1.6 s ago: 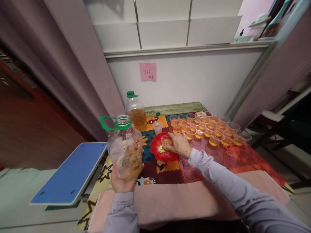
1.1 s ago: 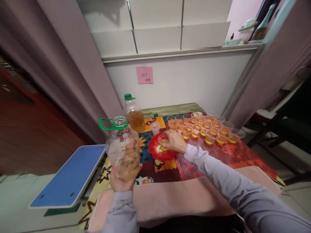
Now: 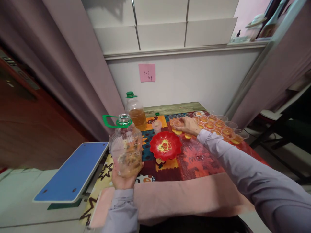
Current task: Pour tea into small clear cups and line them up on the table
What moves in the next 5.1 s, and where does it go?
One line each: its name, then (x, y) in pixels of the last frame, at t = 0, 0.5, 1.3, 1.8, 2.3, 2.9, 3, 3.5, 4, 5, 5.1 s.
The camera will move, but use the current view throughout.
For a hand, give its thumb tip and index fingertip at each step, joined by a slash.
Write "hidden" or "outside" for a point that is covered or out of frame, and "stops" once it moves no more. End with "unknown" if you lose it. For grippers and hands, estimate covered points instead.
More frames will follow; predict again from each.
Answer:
clear bottle with pink label and green handle: (126, 146) (126, 146) (126, 146) (129, 147) (129, 147) (128, 147) (128, 148) (131, 152) (134, 152) (134, 149) (134, 149)
small clear plastic cup: (156, 125) (156, 125) (156, 125) (156, 127) (157, 120) (165, 142) stops
right hand: (175, 127)/(179, 121) (176, 133)/(180, 126) (175, 132)/(179, 123) (158, 129)/(157, 129) (158, 122)/(160, 122) (166, 144)/(166, 140) (167, 142)/(167, 135) (160, 156)/(159, 145) (160, 159)/(157, 147) stops

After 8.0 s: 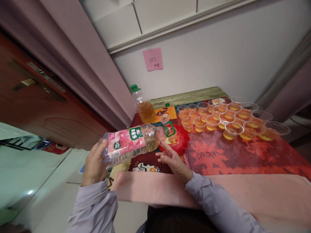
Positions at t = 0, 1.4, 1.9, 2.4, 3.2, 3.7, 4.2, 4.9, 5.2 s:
clear bottle with pink label and green handle: (135, 142) (135, 141) (138, 143) (134, 142) (129, 140) (130, 140) (130, 140) (127, 140) (130, 139)
small clear plastic cup: (172, 135) (172, 135) (172, 135) (172, 135) (172, 136) (217, 131) stops
right hand: (159, 157)/(160, 140) (159, 157)/(160, 141) (161, 155)/(162, 139) (174, 137)/(175, 129) (168, 141)/(173, 130) (211, 133)/(218, 127) (212, 130)/(219, 120) (164, 122)/(163, 122) (166, 121)/(167, 122)

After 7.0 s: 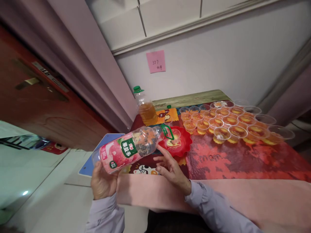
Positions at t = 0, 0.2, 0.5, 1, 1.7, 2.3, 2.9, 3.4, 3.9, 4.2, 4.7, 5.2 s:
clear bottle with pink label and green handle: (130, 148) (132, 146) (135, 143) (136, 142) (137, 140) stops
left hand: (98, 161)/(103, 152) (103, 155)/(107, 148) (112, 148)/(112, 145) (115, 145)/(112, 141) (115, 142)/(115, 139) (116, 142)/(115, 140) (116, 141)/(114, 139) (115, 140)/(115, 138) stops
right hand: (156, 169)/(157, 147) (157, 167)/(158, 146) (159, 165)/(160, 145) (160, 164)/(160, 146) stops

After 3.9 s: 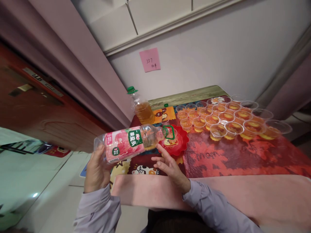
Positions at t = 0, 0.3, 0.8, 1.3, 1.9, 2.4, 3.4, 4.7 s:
clear bottle with pink label and green handle: (132, 141) (132, 141) (132, 141) (132, 141) (133, 141) (134, 141) (124, 143) (127, 143)
left hand: (109, 144)/(109, 140) (109, 144)/(109, 139) (108, 144)/(108, 140) (108, 144)/(108, 140) (109, 146)/(110, 142) (116, 155)/(124, 148) (113, 159)/(122, 150) (113, 161)/(124, 150)
right hand: (156, 163)/(157, 145) (156, 163)/(157, 145) (156, 163)/(157, 146) (156, 164)/(157, 146) (156, 163)/(158, 145) (166, 152)/(165, 146) (169, 137)/(174, 128) (168, 125)/(167, 122)

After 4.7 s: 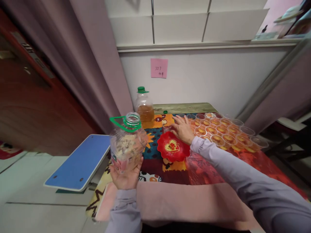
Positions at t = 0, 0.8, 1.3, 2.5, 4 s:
clear bottle with pink label and green handle: (128, 144) (132, 144) (142, 149) (140, 141) (145, 132)
small clear plastic cup: (167, 129) (174, 141) hidden (175, 141) (175, 141)
left hand: (111, 163)/(123, 152) (112, 162)/(123, 150) (113, 158)/(119, 150) (117, 138)/(116, 138) (127, 122)/(120, 121)
right hand: (173, 130)/(171, 127) (177, 145)/(174, 143) (172, 154)/(170, 145) (176, 156)/(178, 143) (177, 155)/(177, 144)

